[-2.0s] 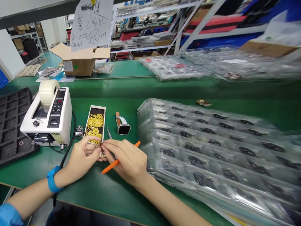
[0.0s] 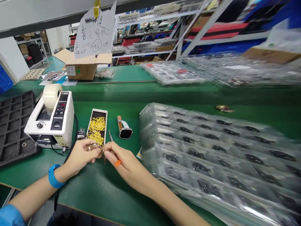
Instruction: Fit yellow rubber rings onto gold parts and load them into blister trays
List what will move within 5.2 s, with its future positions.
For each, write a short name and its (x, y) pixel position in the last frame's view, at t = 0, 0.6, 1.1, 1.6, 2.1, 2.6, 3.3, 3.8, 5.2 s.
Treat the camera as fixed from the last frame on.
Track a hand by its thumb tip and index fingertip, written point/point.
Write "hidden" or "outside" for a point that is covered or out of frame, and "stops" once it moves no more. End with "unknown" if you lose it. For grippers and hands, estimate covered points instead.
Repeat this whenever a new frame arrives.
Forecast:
gold watch case: (97, 149) (96, 145) (102, 149) (101, 151) (97, 146) (97, 147) (100, 148) (100, 148) (97, 156)
orange stick tool: (118, 163) (120, 152) (121, 154) (120, 157) (123, 154) (123, 155) (120, 152) (120, 152) (116, 156)
left hand: (105, 151)/(99, 152) (98, 147)/(99, 153) unknown
right hand: (105, 151)/(106, 160) (104, 144)/(108, 155) (102, 144)/(107, 151) (99, 144)/(106, 151) (102, 148)/(102, 153) (102, 148)/(101, 153) (105, 146)/(105, 153) (106, 147)/(106, 155) (104, 153)/(107, 160)

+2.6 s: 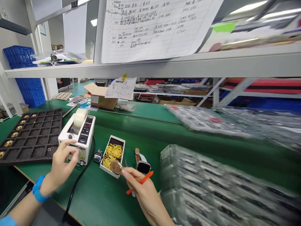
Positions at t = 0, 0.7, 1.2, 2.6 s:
gold watch case: (116, 167) (120, 168) (119, 169) (116, 174)
orange stick tool: (141, 182) (138, 178) (139, 176) (134, 179)
left hand: (76, 150)/(77, 154) (119, 165)/(116, 173) (117, 168)/(115, 175) (123, 181)/(126, 173)
right hand: (122, 169)/(118, 175) (125, 167)/(123, 176) (126, 167)/(124, 177) (124, 171)/(124, 181)

